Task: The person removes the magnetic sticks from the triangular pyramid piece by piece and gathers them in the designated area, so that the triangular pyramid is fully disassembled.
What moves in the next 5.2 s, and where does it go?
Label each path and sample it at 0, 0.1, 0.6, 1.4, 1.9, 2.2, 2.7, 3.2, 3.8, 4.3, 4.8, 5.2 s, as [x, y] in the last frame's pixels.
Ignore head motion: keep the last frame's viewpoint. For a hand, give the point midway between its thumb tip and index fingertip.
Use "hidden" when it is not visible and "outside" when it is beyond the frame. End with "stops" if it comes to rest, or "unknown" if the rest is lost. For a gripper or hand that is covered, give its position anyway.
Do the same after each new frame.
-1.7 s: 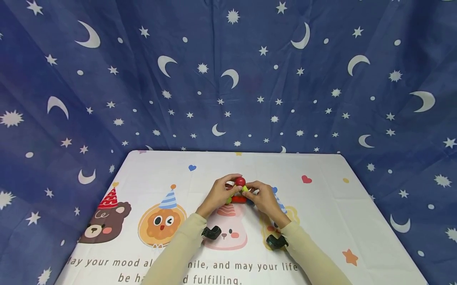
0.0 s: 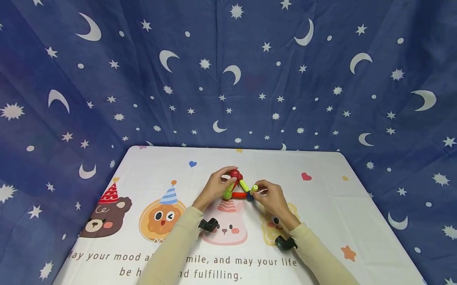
magnetic stick-and-ball structure: [242, 189] [242, 189] [242, 187] [244, 186] [248, 185] [250, 185] [253, 184] [251, 184] [249, 182] stops
red magnetic ball: [235, 174] [233, 173] [226, 172] [217, 175] [219, 181] [221, 183] [224, 183] [224, 183] [224, 184] [224, 183] stops
lime green magnetic ball: [227, 196] [227, 196] [226, 195] [232, 196] [238, 195] [241, 195] [245, 195] stops
left hand: [236, 174] [235, 173] [227, 171] [218, 176] [220, 182] [221, 184] [224, 184] [224, 184] [224, 184] [224, 184] [223, 182] [222, 180]
right hand: [253, 190] [254, 190] [259, 190] [266, 187] [272, 187] [274, 188] [276, 184] [259, 178] [238, 184] [230, 187] [229, 189] [228, 192]

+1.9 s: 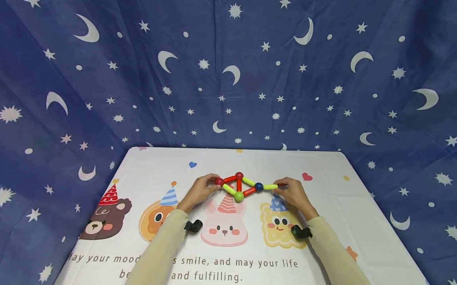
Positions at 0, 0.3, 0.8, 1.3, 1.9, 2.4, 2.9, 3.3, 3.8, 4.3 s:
right hand: [272, 188] [274, 188] [277, 185] [259, 178] [238, 185] [230, 188] [229, 190] [228, 193] [232, 176] [231, 179]

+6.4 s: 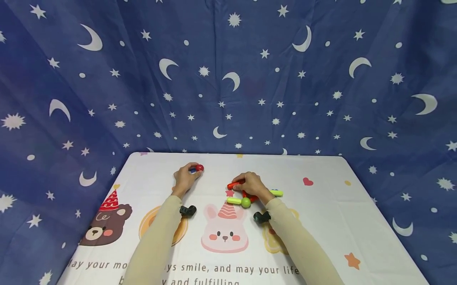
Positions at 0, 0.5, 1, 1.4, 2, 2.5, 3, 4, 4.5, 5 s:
lime green magnetic stick: [234, 200] [234, 200] [234, 200] [234, 200] [234, 200] [234, 200] [235, 201] [234, 200] [231, 201] [216, 193]
left hand: [200, 167] [199, 167] [195, 164] [201, 165] [219, 180] [226, 189] [233, 197] [235, 201] [233, 202] [219, 194]
right hand: [232, 185] [232, 186] [232, 185] [232, 184] [241, 183] [246, 193] [245, 200] stops

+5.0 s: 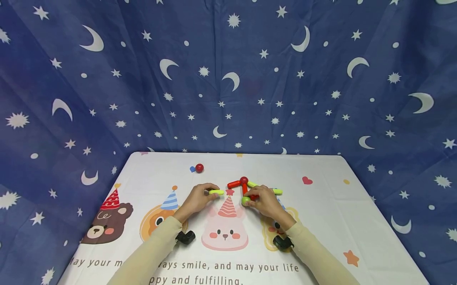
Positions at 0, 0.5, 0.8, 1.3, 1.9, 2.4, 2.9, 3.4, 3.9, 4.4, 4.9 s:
lime green magnetic stick: [216, 192] [204, 185] [193, 184] [189, 185] stops
left hand: [219, 193] [206, 186] [195, 184] [191, 185] [193, 182] [207, 180] [220, 182] [228, 181] [233, 183] stops
right hand: [244, 200] [244, 200] [244, 200] [244, 200] [244, 200] [244, 199] [247, 187] [245, 179] stops

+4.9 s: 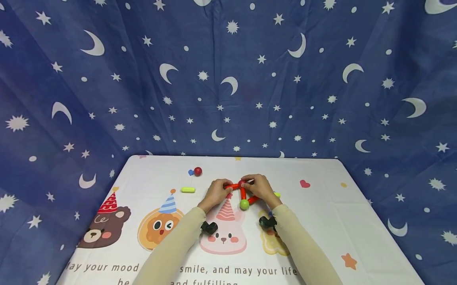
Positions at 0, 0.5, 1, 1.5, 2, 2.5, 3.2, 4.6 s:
red magnetic stick: [233, 187] [229, 187] [223, 187] [215, 188] [203, 191] [191, 193] [186, 197] hidden
left hand: [232, 187] [229, 187] [223, 187] [215, 189] [202, 192] [190, 194] [185, 196] [204, 188]

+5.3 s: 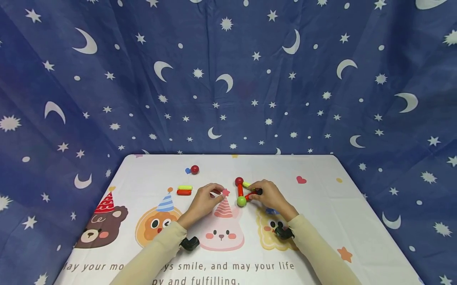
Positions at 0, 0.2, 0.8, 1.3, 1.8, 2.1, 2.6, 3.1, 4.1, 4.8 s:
lime green magnetic ball: [241, 201] [241, 201] [238, 200] [233, 198] [233, 197] [233, 197] [233, 196] [233, 196] [219, 193] [201, 184]
left hand: [224, 193] [228, 195] [234, 198] [234, 197] [234, 197] [234, 197] [234, 196] [234, 197] [220, 193] [201, 183]
right hand: [248, 193] [248, 195] [245, 197] [240, 198] [241, 203] [241, 195] [237, 189] [236, 189] [243, 180] [241, 181]

